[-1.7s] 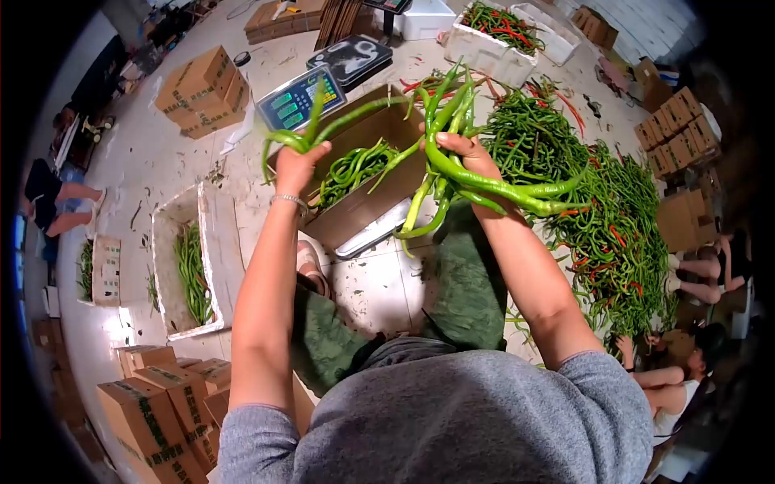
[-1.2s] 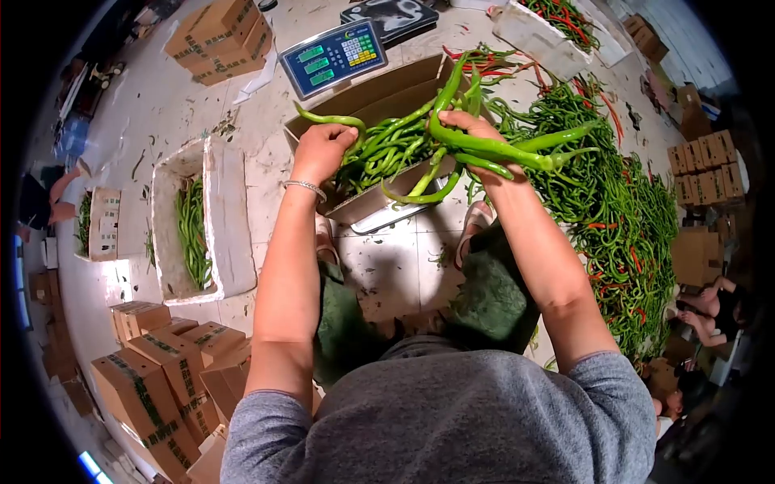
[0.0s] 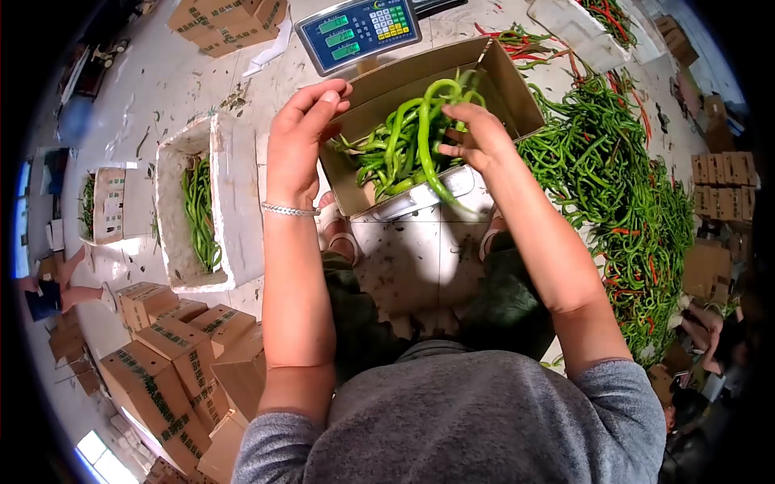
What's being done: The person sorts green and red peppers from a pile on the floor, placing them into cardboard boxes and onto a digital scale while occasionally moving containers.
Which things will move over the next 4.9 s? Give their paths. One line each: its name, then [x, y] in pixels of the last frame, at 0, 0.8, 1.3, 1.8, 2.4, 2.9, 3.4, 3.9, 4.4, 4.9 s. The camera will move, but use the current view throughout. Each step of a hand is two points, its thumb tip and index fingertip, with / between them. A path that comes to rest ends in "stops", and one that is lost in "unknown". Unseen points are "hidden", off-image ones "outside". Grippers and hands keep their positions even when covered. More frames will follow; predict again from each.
large bunch of long green peppers: [426, 127] [411, 134] [411, 134] [411, 134] hidden hidden hidden hidden hidden hidden
left hand: [333, 93]/[341, 85] [278, 58]/[288, 49] [253, 51]/[260, 46] [250, 62]/[257, 54] [245, 73]/[252, 63] [245, 73]/[253, 64] [246, 73]/[257, 62] [253, 71]/[263, 59] [252, 73]/[262, 61] [246, 76]/[256, 64]
right hand: [444, 109]/[451, 105] [451, 96]/[449, 87] [441, 119]/[433, 111] [396, 160]/[363, 154] [429, 124]/[412, 120] [383, 146]/[376, 138] [467, 144]/[436, 122] [465, 150]/[442, 138] [395, 97]/[387, 94] [439, 106]/[419, 94]

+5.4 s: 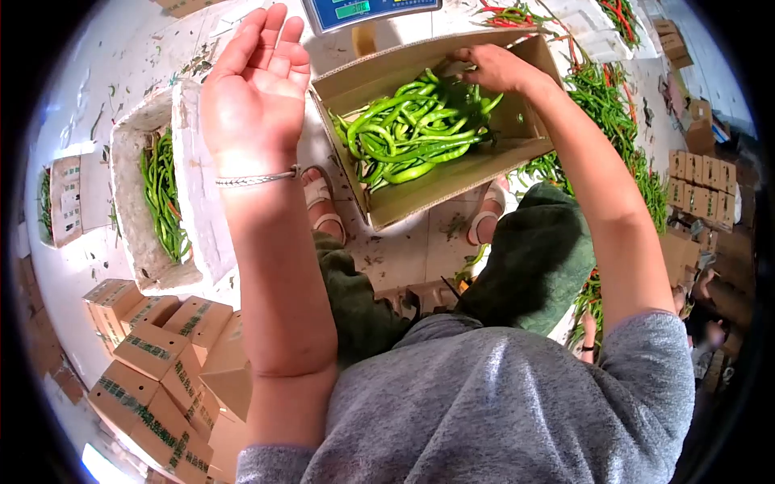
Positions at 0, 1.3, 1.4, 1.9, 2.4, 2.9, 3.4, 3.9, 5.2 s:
open cardboard box of green peppers: [430, 125] [430, 125] [430, 125] [442, 100] [427, 98] stops
left hand: [245, 34]/[259, 17] [287, 65]/[294, 45] [278, 68]/[284, 49] [272, 68]/[279, 48] [321, 48]/[325, 32] [599, 211]/[598, 198] [527, 224]/[523, 219] [545, 120]/[536, 102] [558, 174]/[557, 162]
right hand: [464, 77]/[449, 54] [410, 103]/[404, 84] [445, 116]/[430, 87] [487, 164]/[484, 165] [603, 182]/[610, 164] [529, 301]/[521, 281] [562, 232]/[563, 229] [557, 170]/[554, 167] [582, 173]/[581, 169]

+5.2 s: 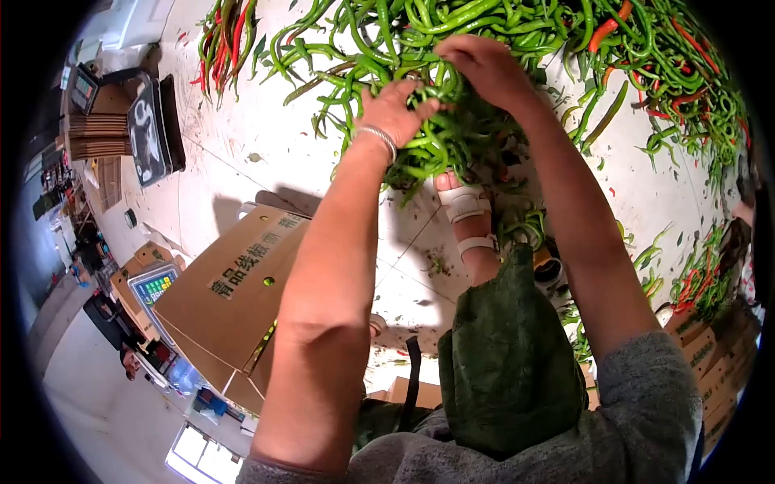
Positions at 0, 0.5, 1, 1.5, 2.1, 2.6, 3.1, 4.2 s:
bunch of red and olive-green peppers: hidden hidden hidden hidden [504, 126] [354, 242] [386, 236] [378, 212]
left hand: [433, 106]/[416, 86] [454, 192]/[459, 156] [424, 194]/[424, 168] [428, 178]/[429, 160] [450, 235]/[468, 195] [329, 220]/[338, 202] [394, 223]/[402, 197] [375, 195]/[389, 179]
right hand: [449, 55]/[444, 48] [411, 88]/[420, 88] [444, 97]/[449, 107] [444, 88]/[439, 79] [643, 198]/[622, 189] [487, 132]/[493, 136] [510, 144]/[523, 111] [580, 25]/[584, 47]

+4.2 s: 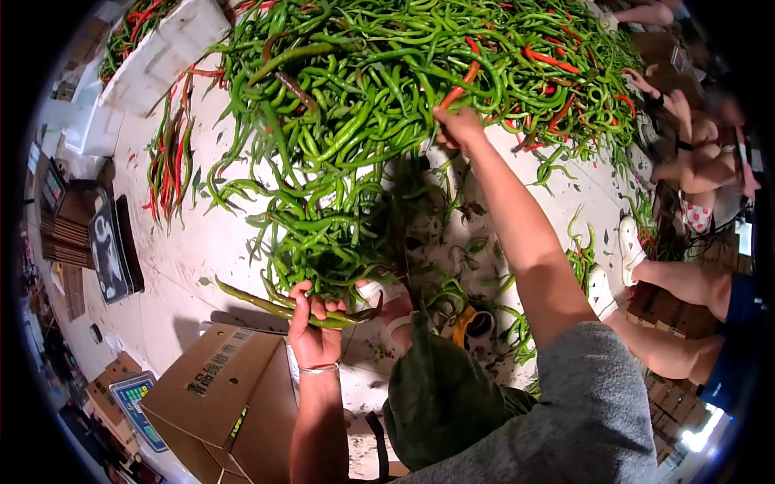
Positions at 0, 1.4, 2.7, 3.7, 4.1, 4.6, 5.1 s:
bunch of red and olive-green peppers: [300, 310] [320, 313] outside outside outside stops
left hand: [295, 298]/[303, 285] [300, 301]/[301, 280] outside outside outside outside outside
right hand: [435, 108]/[443, 126] [556, 91]/[558, 97] outside outside outside [290, 480]/[269, 457] outside

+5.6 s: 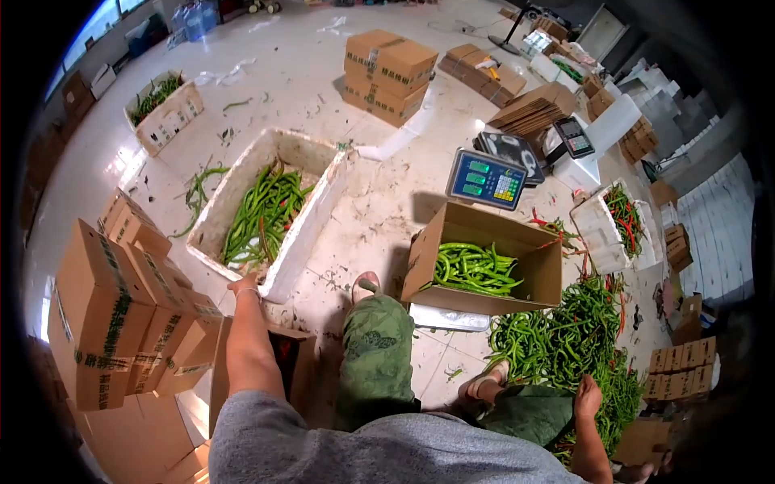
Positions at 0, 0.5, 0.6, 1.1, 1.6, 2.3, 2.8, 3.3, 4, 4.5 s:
white foam box of green peppers: [269, 212] [276, 213] [289, 211] [370, 182] stops
open cardboard box of red peppers: [279, 363] [279, 363] [279, 363] [279, 363] [257, 380] [272, 309] [258, 279] [276, 278] stops
bunch of red and olive-green peppers: [232, 393] [232, 393] [232, 393] [232, 393] [267, 375] [282, 313] [268, 288] [270, 278] stops
left hand: [253, 271]/[235, 283] [271, 282]/[251, 281] [287, 283]/[265, 280] [368, 255]/[359, 247] [302, 424]/[289, 408] [303, 343]/[303, 338] [286, 306]/[287, 296] [350, 283]/[347, 262] [513, 388]/[516, 382] [510, 377]/[509, 371]
right hand: [583, 381]/[585, 378] [587, 375]/[587, 372] [589, 378]/[589, 374] [588, 374]/[591, 369] [588, 375]/[589, 370] [588, 376]/[590, 371] [587, 379]/[593, 373] [597, 380]/[603, 373] [599, 382]/[602, 376] [589, 345]/[589, 340]

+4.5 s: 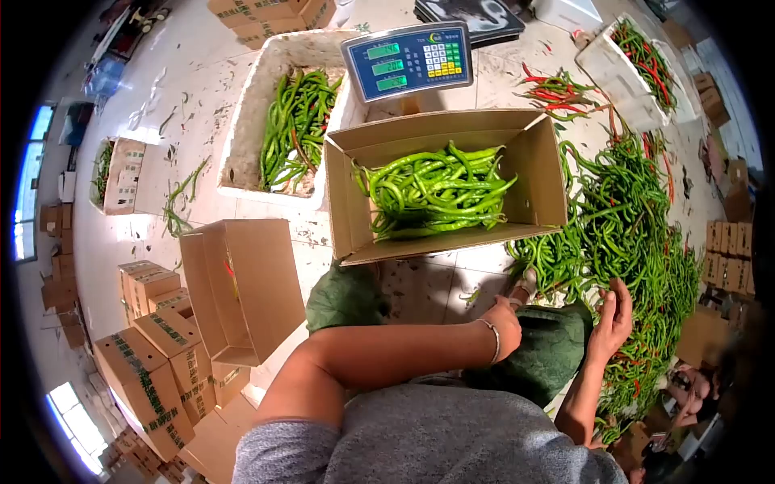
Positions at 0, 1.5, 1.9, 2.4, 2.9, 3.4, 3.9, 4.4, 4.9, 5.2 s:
handful of curly green peppers: hidden [564, 231] [565, 233] [619, 270] [714, 323] hidden [383, 224] [338, 256] stops
left hand: [498, 342]/[499, 330] [501, 313]/[514, 302] [507, 315]/[518, 302] [497, 336]/[514, 320] [486, 343]/[495, 328] [472, 348]/[481, 333] [464, 342]/[473, 336] [467, 347]/[481, 337] [473, 349]/[486, 336] [476, 349]/[484, 338]
right hand: [614, 296]/[617, 282] [558, 247]/[559, 225] [560, 248]/[559, 228] [612, 291]/[623, 273] [710, 336]/[730, 315] unknown

